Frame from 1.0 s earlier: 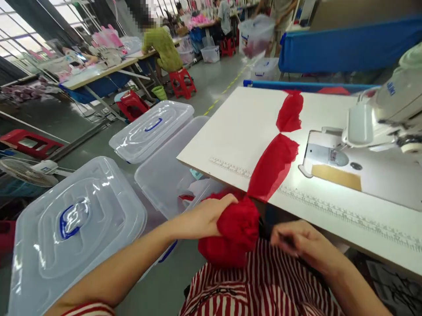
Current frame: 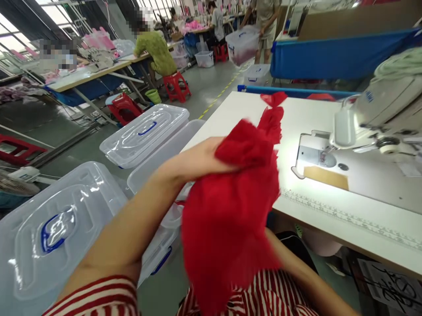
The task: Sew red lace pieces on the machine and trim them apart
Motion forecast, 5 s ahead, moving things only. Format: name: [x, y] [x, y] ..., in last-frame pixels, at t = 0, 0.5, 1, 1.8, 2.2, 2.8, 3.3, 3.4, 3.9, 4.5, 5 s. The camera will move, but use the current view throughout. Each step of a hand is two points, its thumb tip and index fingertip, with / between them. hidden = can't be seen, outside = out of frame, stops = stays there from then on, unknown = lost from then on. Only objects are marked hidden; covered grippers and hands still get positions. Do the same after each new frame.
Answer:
metal thread snips: [294, 266] [303, 282] [234, 231] [256, 252] [266, 234] [227, 233] [228, 233] [233, 231] [247, 230] [269, 230] [237, 228]
large bundle of red lace pieces: [232, 211] [236, 239] [210, 270] [246, 187] [217, 245] [203, 272] [205, 270] [204, 277] [251, 195] [220, 242] [210, 267]
chain of sewn red lace pieces: [272, 123] [261, 155] [251, 140] [260, 124] [265, 142] [263, 140] [269, 135] [269, 135] [275, 125] [266, 139] [255, 143]
left hand: [248, 171]/[251, 161] [246, 219]/[243, 211] [215, 271]/[214, 264] [249, 154]/[250, 152] [228, 241]/[224, 225] [208, 271]/[216, 248] [210, 275]/[214, 258] [211, 280]/[212, 264] [266, 168]/[263, 162] [228, 252]/[231, 229] [210, 269]/[207, 254]
right hand: [241, 233]/[244, 251] [311, 284]/[278, 300] [235, 232]/[231, 243] [256, 253]/[258, 273] [271, 234]/[252, 243] [229, 233]/[220, 241] [229, 230]/[223, 241] [235, 226]/[229, 239] [247, 243]/[247, 255] [275, 229]/[255, 240] [238, 228]/[231, 236]

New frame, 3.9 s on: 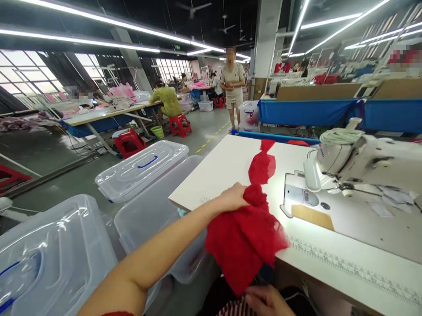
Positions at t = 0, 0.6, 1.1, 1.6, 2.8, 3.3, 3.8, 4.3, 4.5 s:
metal thread snips: [242, 279] [264, 277] [232, 276] hidden [281, 224] [284, 230] [243, 262] [218, 270] [213, 271]
large bundle of red lace pieces: [245, 235] [213, 294] outside [221, 263] [219, 270] [210, 293] [202, 313] outside outside
chain of sewn red lace pieces: [262, 167] [254, 180] [246, 183] [252, 169] [252, 169] [246, 172] [241, 176] [236, 178] [237, 176]
left hand: [257, 206]/[255, 199] [222, 306]/[225, 277] outside/[198, 313] [234, 236]/[239, 218] [241, 248]/[247, 226] unknown
right hand: [243, 297]/outside [269, 274]/[251, 291] [233, 276]/[226, 287] unknown

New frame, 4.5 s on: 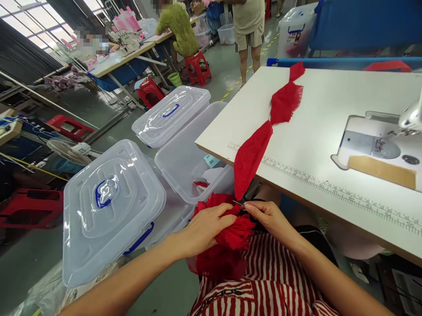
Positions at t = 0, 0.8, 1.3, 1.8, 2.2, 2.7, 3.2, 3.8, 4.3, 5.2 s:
metal thread snips: [240, 205] [273, 219] [307, 229] [248, 200] [263, 205] hidden hidden [263, 200] [241, 207] [237, 209]
large bundle of red lace pieces: [224, 237] [232, 227] [237, 220] [224, 233] [231, 230] [280, 156] [297, 156] [230, 235] [226, 243] [227, 244]
chain of sewn red lace pieces: [277, 114] [280, 115] [283, 116] [276, 117] [277, 115] [282, 85] [286, 96] [282, 116] [277, 120] [279, 121]
right hand: [244, 206]/[244, 219] [273, 217]/[272, 231] [319, 222]/[286, 236] [252, 199]/[251, 213] [273, 200]/[259, 206] unknown

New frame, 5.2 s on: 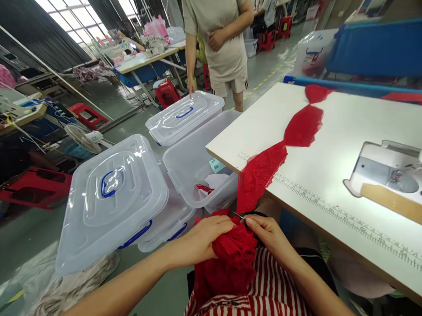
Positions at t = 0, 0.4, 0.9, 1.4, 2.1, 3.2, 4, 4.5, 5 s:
metal thread snips: [241, 219] [252, 220] [285, 235] [344, 262] [250, 209] hidden [330, 185] [367, 195] [412, 206]
large bundle of red lace pieces: [228, 255] [234, 259] [255, 238] [273, 219] [228, 244] hidden hidden hidden [278, 203]
chain of sewn red lace pieces: [293, 136] [297, 136] [296, 139] [296, 140] [300, 129] [319, 107] [319, 107] [326, 109] [342, 114]
left hand: [230, 247]/[232, 243] [236, 258]/[237, 250] unknown
right hand: [245, 219]/[246, 235] [258, 222]/[251, 235] unknown

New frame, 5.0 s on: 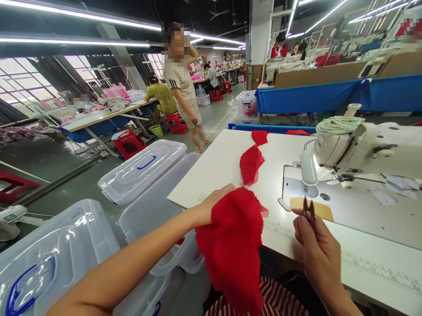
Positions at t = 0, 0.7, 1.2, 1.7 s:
metal thread snips: [309, 216] [236, 218] [227, 223] [220, 202]
large bundle of red lace pieces: [234, 244] [211, 276] [207, 287] [205, 289]
chain of sewn red lace pieces: [252, 163] [231, 175] [222, 176] [222, 176]
left hand: [239, 213]/[238, 206] [212, 275]/[218, 252] [210, 287]/[222, 246] [207, 301]/[214, 269]
right hand: [297, 219]/[290, 212] [236, 212]/[244, 234] [228, 219]/[236, 238] [224, 205]/[230, 214]

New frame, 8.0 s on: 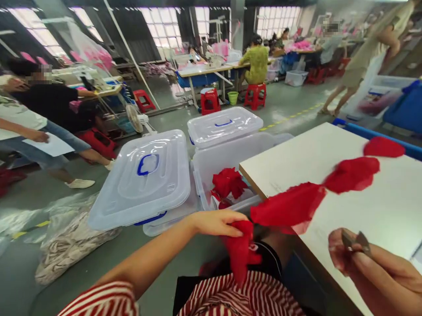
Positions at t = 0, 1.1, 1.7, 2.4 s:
metal thread snips: [355, 245] [262, 250] [337, 314] [271, 250]
chain of sewn red lace pieces: [343, 178] [351, 179] [358, 187] [357, 187]
small bundle of red lace pieces: [240, 249] [244, 263] [285, 230] [241, 270]
left hand: [249, 240]/[254, 240] [257, 247]/[261, 263] [294, 214]/[289, 213] [242, 260]/[244, 266]
right hand: [346, 260]/[345, 262] [267, 249]/[253, 250] outside/[303, 301] [276, 251]/[261, 247]

